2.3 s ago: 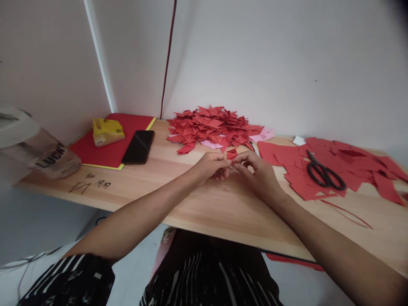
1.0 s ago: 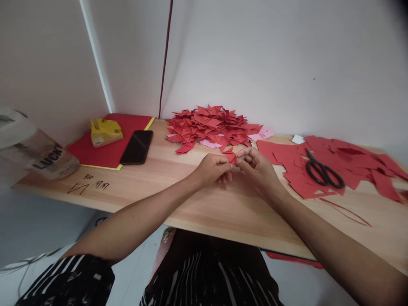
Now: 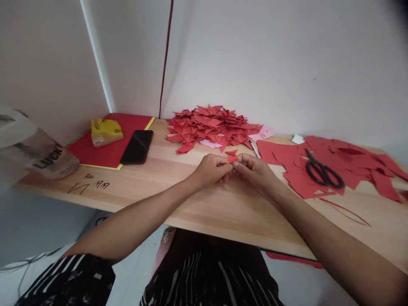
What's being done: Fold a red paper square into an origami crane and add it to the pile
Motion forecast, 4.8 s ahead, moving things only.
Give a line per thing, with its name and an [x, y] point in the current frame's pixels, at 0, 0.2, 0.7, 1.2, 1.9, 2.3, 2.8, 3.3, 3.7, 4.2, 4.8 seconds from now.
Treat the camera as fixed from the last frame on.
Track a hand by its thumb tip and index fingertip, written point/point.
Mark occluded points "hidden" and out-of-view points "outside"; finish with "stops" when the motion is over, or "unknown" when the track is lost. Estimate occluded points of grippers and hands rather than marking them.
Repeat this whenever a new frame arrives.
left hand: [231, 169]/[228, 178] [231, 169]/[229, 177] [230, 171]/[229, 179] [229, 170]/[227, 178] [229, 168]/[226, 176] [228, 168]/[226, 176] [231, 167]/[227, 177] [230, 165]/[223, 175] [232, 165]/[225, 172] [230, 164]/[224, 172] [231, 163]/[225, 168]

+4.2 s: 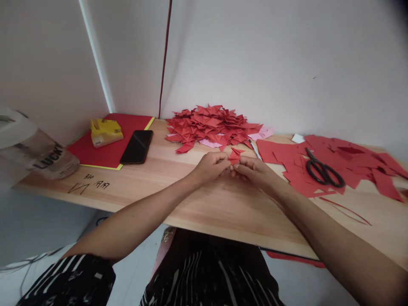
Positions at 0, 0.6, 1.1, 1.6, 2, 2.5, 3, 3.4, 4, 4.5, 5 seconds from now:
folded red paper: [235, 156] [234, 155] [230, 154] [230, 156] [230, 155] [231, 155] [230, 156] [229, 156] [230, 157] [225, 153] [233, 154]
left hand: [230, 164]/[224, 171] [231, 162]/[225, 168] [228, 158]/[223, 163] [229, 159]/[224, 163] [229, 160]/[225, 164] [229, 161]/[225, 163] [228, 162]/[227, 163] [226, 163]/[226, 163] [224, 161]/[225, 165] [220, 155]/[221, 161] [228, 160]/[226, 167]
right hand: [232, 166]/[233, 174] [232, 163]/[231, 173] [235, 158]/[237, 162] [235, 160]/[236, 157] [234, 160]/[237, 160] [234, 160]/[235, 159] [235, 161]/[234, 162] [234, 162]/[230, 162] [235, 163]/[226, 164] [234, 164]/[232, 169] [231, 160]/[239, 168]

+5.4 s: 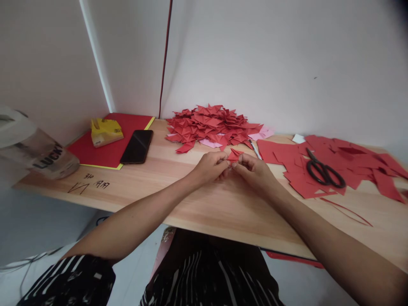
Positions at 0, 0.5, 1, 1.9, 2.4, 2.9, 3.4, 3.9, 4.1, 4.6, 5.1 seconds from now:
right hand: [232, 164]/[242, 170] [233, 167]/[234, 176] stops

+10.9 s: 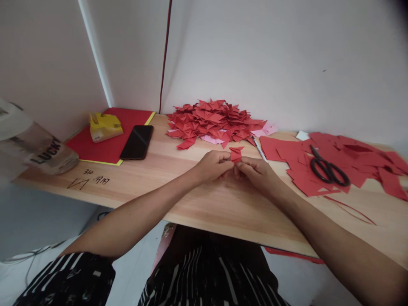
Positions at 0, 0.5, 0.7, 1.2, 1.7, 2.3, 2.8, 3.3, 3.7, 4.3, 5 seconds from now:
folded red paper: [236, 154] [237, 153] [238, 153] [238, 154] [235, 155] [240, 154] [240, 153] [235, 150] [235, 150] [226, 149] [232, 153]
left hand: [231, 166]/[229, 172] [233, 165]/[228, 172] [233, 164]/[226, 170] [231, 161]/[225, 167] [225, 159]/[222, 166] [232, 161]/[228, 164] [230, 159]/[227, 161] [220, 147]/[218, 148] [220, 146]/[218, 148] [218, 144]/[214, 145] [224, 146]/[221, 148]
right hand: [237, 165]/[238, 176] [237, 165]/[239, 175] [238, 164]/[239, 175] [235, 164]/[235, 177] [237, 158]/[239, 165] [238, 157]/[243, 159] [236, 156]/[239, 158] [240, 155]/[246, 159] [242, 152]/[245, 160] [240, 155]/[239, 155] [235, 160]/[236, 152]

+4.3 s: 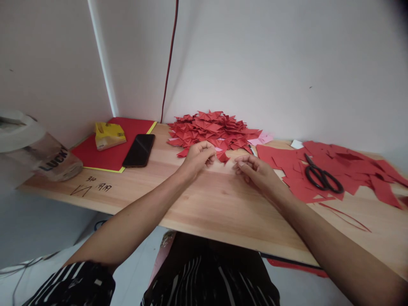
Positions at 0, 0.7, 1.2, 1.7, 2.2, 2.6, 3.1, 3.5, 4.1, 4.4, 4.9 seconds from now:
folded red paper: [224, 157] [230, 161] [233, 157] [235, 157] [233, 156] [232, 156] [231, 154] [230, 159] [228, 167] stops
left hand: [216, 152]/[213, 154] [222, 154]/[219, 156] [222, 154]/[219, 155] [220, 153]/[218, 155] [220, 153]/[217, 154] [220, 153]/[218, 155] [210, 148]/[209, 150] [209, 153]/[208, 154] [209, 159]/[208, 161] stops
right hand: [237, 163]/[237, 163] [233, 168]/[234, 160] [234, 168]/[234, 160] [237, 164]/[237, 170] [238, 163]/[241, 165] [242, 161]/[243, 161] [252, 157]/[253, 152] [249, 162]/[249, 159] [250, 170]/[242, 170] stops

